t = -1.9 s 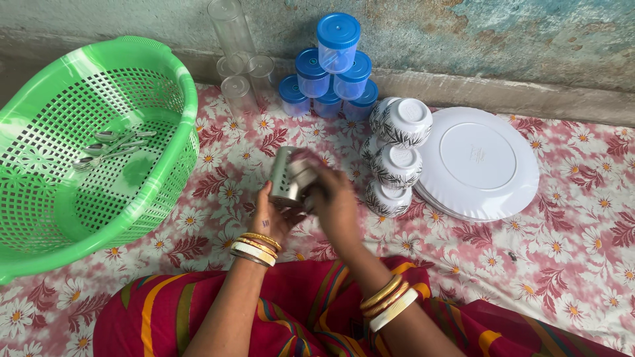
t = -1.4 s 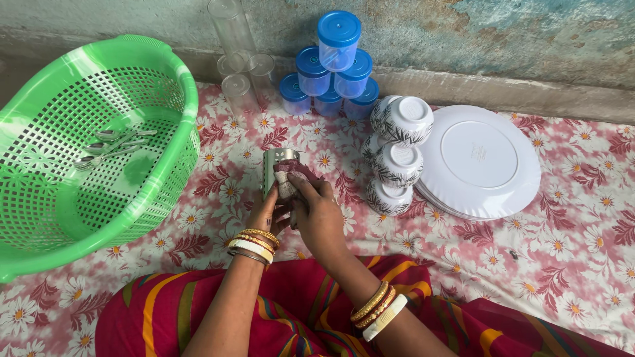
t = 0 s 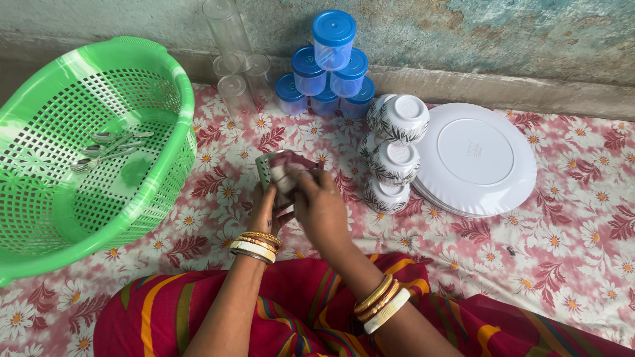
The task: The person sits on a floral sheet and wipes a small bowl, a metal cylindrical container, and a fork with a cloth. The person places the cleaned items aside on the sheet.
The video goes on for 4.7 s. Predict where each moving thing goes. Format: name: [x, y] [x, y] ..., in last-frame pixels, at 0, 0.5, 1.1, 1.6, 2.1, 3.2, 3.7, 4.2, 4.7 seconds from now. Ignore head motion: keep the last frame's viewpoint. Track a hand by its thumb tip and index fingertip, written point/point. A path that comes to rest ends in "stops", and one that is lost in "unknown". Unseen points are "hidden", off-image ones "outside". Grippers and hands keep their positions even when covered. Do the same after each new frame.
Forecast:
perforated steel cylindrical container: [275, 179] [284, 179] [288, 176] [291, 176] [282, 177] stops
maroon and white checked cloth: [289, 175] [297, 173] [315, 180] [320, 181] [297, 170] [316, 184] [315, 182] [300, 171] [302, 173]
left hand: [271, 184]/[277, 179] [279, 181]/[280, 176] [265, 178]/[292, 177] [272, 177]/[295, 174] [278, 179]/[275, 171] [269, 178]/[289, 173] [271, 177]/[283, 171] [287, 183]/[280, 168] [284, 180]/[280, 169]
right hand: [302, 197]/[295, 172] [304, 192]/[299, 165] [318, 180]/[319, 157] [323, 181]/[320, 164] [303, 194]/[300, 166] [317, 183]/[319, 161] [315, 180]/[316, 159] [306, 189]/[305, 159] [307, 189]/[309, 161]

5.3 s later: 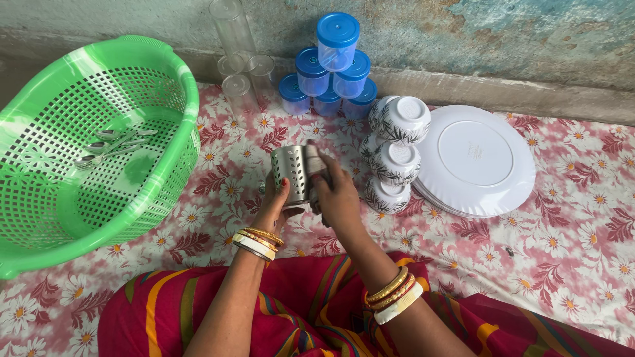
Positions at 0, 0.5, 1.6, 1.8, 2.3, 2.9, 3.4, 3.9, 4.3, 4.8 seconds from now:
maroon and white checked cloth: [316, 174] [320, 179] [292, 171] [312, 182] [293, 171] [309, 166] [327, 170] [322, 167] [297, 163] [325, 166]
left hand: [285, 180]/[286, 166] [274, 175]/[284, 160] [270, 175]/[282, 172] [257, 173]/[286, 173] [277, 177]/[276, 171] [293, 187]/[281, 167] [275, 175]/[297, 171] [279, 177]/[296, 176] [279, 176]/[288, 176] [290, 180]/[293, 173]
right hand: [316, 175]/[323, 151] [321, 178]/[321, 162] [297, 194]/[297, 165] [310, 181]/[307, 168] [299, 194]/[296, 164] [301, 189]/[316, 159] [325, 174]/[333, 150] [323, 175]/[328, 145] [306, 190]/[301, 158] [325, 175]/[329, 144]

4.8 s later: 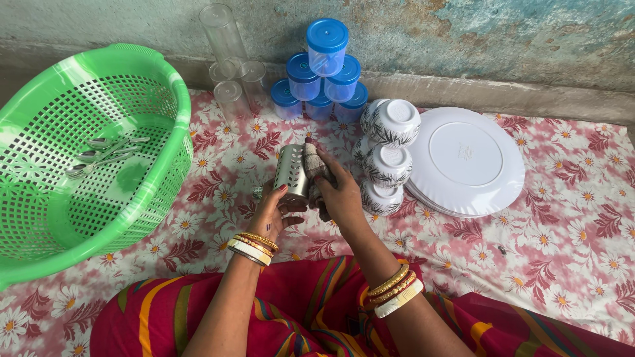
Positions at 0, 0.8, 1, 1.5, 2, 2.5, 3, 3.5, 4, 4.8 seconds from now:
perforated steel cylindrical container: [292, 176] [284, 173] [283, 173] [295, 175] [282, 172] [280, 170] [294, 175] [285, 173] [276, 170] [278, 172]
maroon and white checked cloth: [316, 172] [299, 170] [296, 170] [321, 174] [293, 168] [298, 170] [322, 179] [306, 173] [292, 173] [289, 175]
left hand: [282, 186]/[286, 179] [275, 184]/[279, 182] [274, 184]/[277, 182] [280, 187]/[293, 187] [276, 183]/[279, 180] [273, 183]/[282, 182] [281, 186]/[293, 184] [273, 183]/[288, 183] [272, 183]/[279, 178] [274, 184]/[267, 169]
right hand: [317, 180]/[320, 149] [303, 191]/[303, 158] [300, 191]/[300, 158] [321, 177]/[327, 151] [297, 193]/[298, 162] [303, 189]/[308, 157] [321, 178]/[326, 156] [308, 182]/[313, 152] [300, 195]/[298, 167] [294, 199]/[290, 170]

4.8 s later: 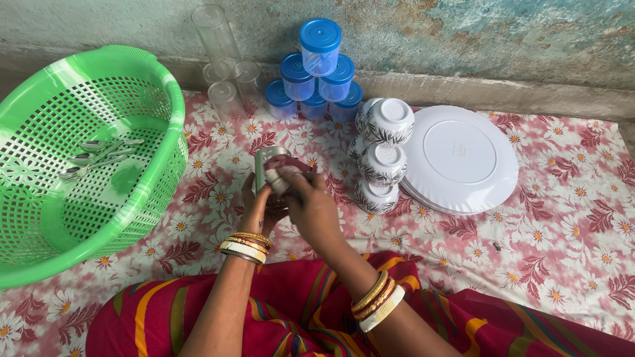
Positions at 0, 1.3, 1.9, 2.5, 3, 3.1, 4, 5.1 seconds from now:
perforated steel cylindrical container: [272, 173] [294, 181] [284, 177] [270, 175] [289, 179] [279, 176] [269, 173] [284, 174]
maroon and white checked cloth: [283, 176] [322, 175] [305, 173] [280, 180] [309, 172] [291, 170] [279, 178] [313, 180]
left hand: [268, 185]/[261, 170] [279, 189]/[280, 172] [274, 187]/[274, 172] [263, 184]/[261, 173] [281, 188]/[277, 174] [275, 185]/[270, 173] [264, 184]/[259, 167] [266, 183]/[285, 179]
right hand: [289, 199]/[283, 170] [321, 178]/[324, 156] [308, 185]/[310, 156] [284, 202]/[278, 175] [309, 182]/[316, 153] [294, 192]/[295, 161] [287, 201]/[286, 178] [314, 178]/[316, 164]

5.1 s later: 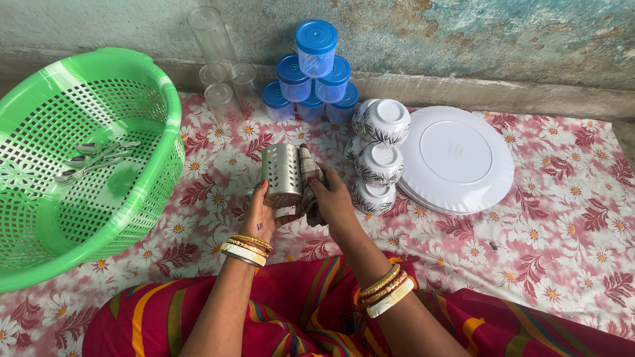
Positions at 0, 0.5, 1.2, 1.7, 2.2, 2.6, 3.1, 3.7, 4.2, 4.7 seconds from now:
perforated steel cylindrical container: [282, 175] [275, 180] [258, 177] [279, 181] [265, 180] [268, 183] [280, 183] [274, 181] [256, 179] [253, 171]
maroon and white checked cloth: [311, 180] [292, 172] [268, 183] [306, 177] [284, 180] [286, 180] [310, 182] [300, 177] [297, 181] [283, 176]
left hand: [264, 183]/[283, 180] [273, 189]/[268, 175] [249, 175]/[269, 170] [255, 181]/[280, 182] [258, 179]/[268, 175] [266, 182]/[271, 175] [260, 182]/[277, 178] [252, 180]/[280, 180] [245, 181]/[240, 172] [243, 181]/[264, 180]
right hand: [312, 178]/[313, 165] [298, 187]/[298, 158] [286, 204]/[268, 182] [310, 182]/[312, 154] [293, 199]/[288, 172] [292, 195]/[293, 168] [310, 183]/[311, 165] [301, 183]/[303, 157] [298, 191]/[304, 160] [292, 195]/[286, 167]

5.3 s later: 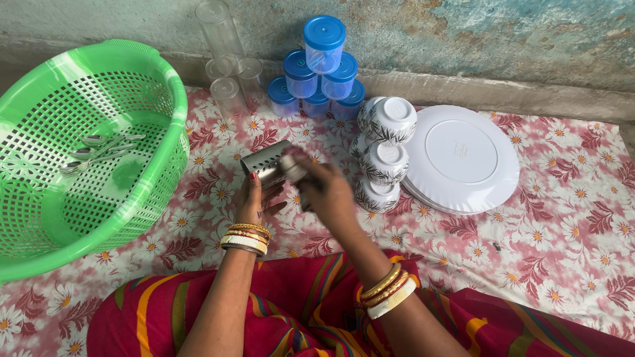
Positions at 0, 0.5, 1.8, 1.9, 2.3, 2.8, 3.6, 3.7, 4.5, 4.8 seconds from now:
perforated steel cylindrical container: [268, 166] [265, 168] [268, 168] [268, 168] [282, 169] [275, 167] [273, 177] [279, 178] [266, 175] [270, 182]
maroon and white checked cloth: [296, 171] [292, 177] [299, 175] [295, 175] [318, 174] [308, 177] [286, 186] [310, 180] [302, 178] [296, 176]
left hand: [252, 174]/[264, 169] [245, 175]/[269, 176] [249, 175]/[269, 174] [248, 175]/[270, 175] [258, 177]/[280, 179] [252, 176]/[271, 177] [259, 181]/[269, 184] [263, 182]/[269, 188] [238, 178]/[245, 175] [241, 178]/[251, 176]
right hand: [302, 187]/[301, 159] [299, 195]/[291, 170] [303, 187]/[299, 161] [304, 191]/[295, 165] [318, 178]/[315, 155] [309, 181]/[306, 156] [291, 197]/[283, 172] [310, 187]/[305, 162] [307, 192]/[303, 168] [303, 193]/[294, 168]

